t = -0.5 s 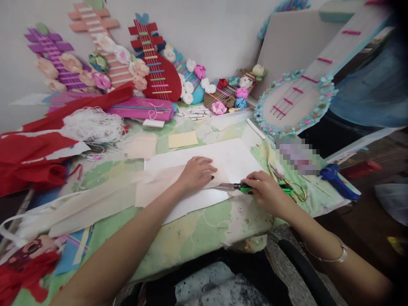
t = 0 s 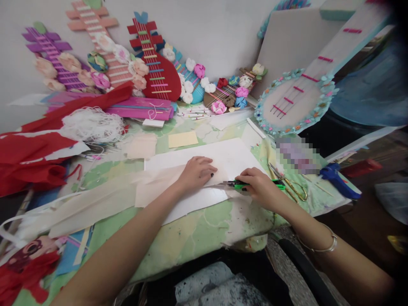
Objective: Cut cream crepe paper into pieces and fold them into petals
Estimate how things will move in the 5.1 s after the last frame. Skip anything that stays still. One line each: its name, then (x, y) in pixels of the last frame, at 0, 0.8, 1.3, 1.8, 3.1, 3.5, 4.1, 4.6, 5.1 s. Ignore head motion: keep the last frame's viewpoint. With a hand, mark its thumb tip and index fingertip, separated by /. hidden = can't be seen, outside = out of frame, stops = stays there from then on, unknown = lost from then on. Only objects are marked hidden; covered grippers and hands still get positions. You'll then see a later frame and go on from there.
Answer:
right hand: (249, 186)/(235, 184) (250, 187)/(236, 185) (248, 187)/(235, 187) (247, 186)/(232, 186) (245, 189)/(232, 188) (249, 191)/(236, 190) (248, 191)/(234, 191) (242, 190)/(229, 190) (242, 190)/(230, 190)

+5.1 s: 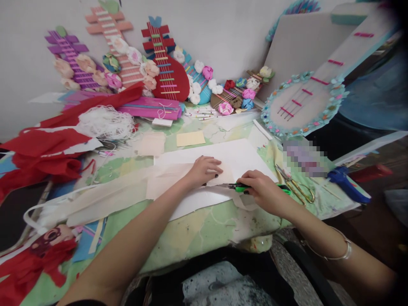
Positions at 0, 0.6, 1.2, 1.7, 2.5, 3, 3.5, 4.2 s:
green utility knife: (247, 188) (252, 191) (246, 189) (250, 192) (248, 197) (246, 161) (248, 165) (248, 165)
cream crepe paper piece: (221, 175) (221, 176) (221, 175) (221, 176) (221, 177) (211, 169) (211, 170) (217, 167)
left hand: (216, 174)/(221, 173) (216, 174)/(222, 173) (216, 174)/(222, 173) (216, 174)/(222, 173) (216, 174)/(221, 173) (206, 165)/(213, 158) (201, 162)/(203, 152) (220, 162)/(223, 156)
right hand: (249, 189)/(237, 189) (253, 192)/(241, 192) (247, 191)/(234, 190) (251, 192)/(239, 192) (253, 198)/(238, 198) (248, 163)/(243, 162) (296, 188)/(292, 181) (307, 189)/(300, 177)

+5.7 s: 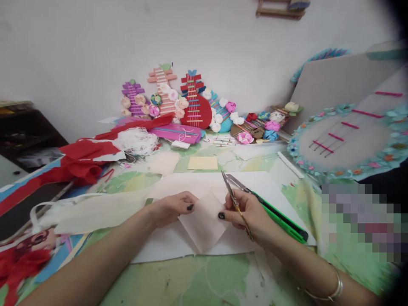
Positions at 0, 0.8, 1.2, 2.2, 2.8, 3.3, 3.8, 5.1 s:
gold-handled scissors: (237, 207) (245, 211) (238, 218) stops
cream crepe paper piece: (204, 221) (206, 205) (203, 206) (202, 204) stops
left hand: (197, 210)/(201, 214) (205, 201)/(206, 198) (205, 201)/(206, 196) (203, 199)/(209, 191) (201, 196)/(204, 191) stops
right hand: (219, 216)/(230, 210) (235, 208)/(224, 221) (229, 224)/(215, 227) (226, 224)/(220, 229) (224, 225)/(220, 231) (222, 224)/(221, 231) (222, 225)/(222, 231) (222, 228)/(225, 233)

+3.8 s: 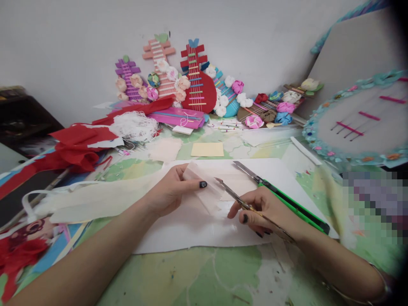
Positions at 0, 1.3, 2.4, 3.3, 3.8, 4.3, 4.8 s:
cream crepe paper piece: (207, 191) (207, 191) (207, 192) (197, 205) (202, 206) stops
left hand: (207, 185)/(213, 178) (207, 185)/(213, 180) (208, 182)/(211, 183) (214, 185)/(211, 194) (216, 190)/(216, 195) stops
right hand: (233, 218)/(231, 223) (232, 220)/(234, 225) (232, 221)/(241, 227) stops

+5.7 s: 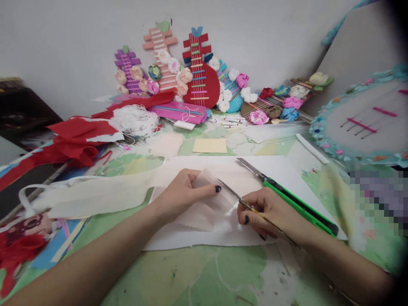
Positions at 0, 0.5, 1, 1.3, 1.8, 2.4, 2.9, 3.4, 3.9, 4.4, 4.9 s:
cream crepe paper piece: (205, 204) (205, 203) (205, 203) (206, 202) (210, 209) (217, 217) (216, 217) (216, 217) (215, 216) (215, 216) (215, 220)
left hand: (221, 189)/(219, 195) (221, 189)/(220, 194) (221, 188)/(220, 195) (220, 184)/(221, 189) (222, 186)/(224, 198) (227, 197)/(229, 206) (227, 198)/(228, 208) (227, 198)/(227, 208) (226, 197)/(226, 209) (227, 197)/(229, 206) (228, 201)/(228, 211)

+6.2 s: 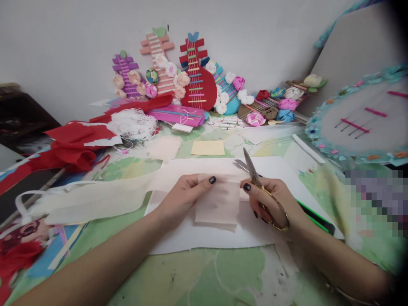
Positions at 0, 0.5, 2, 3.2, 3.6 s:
gold-handled scissors: (260, 187) (256, 190) (254, 191) stops
cream crepe paper piece: (218, 201) (218, 191) (217, 184) (216, 186) (207, 179)
left hand: (217, 179)/(223, 193) (210, 173)/(220, 179) (207, 174)/(210, 173) (221, 187)/(226, 180) (214, 179)/(217, 175)
right hand: (242, 183)/(239, 193) (237, 197)/(241, 201) (236, 197)/(244, 208) (236, 202)/(243, 208) (237, 198)/(240, 209)

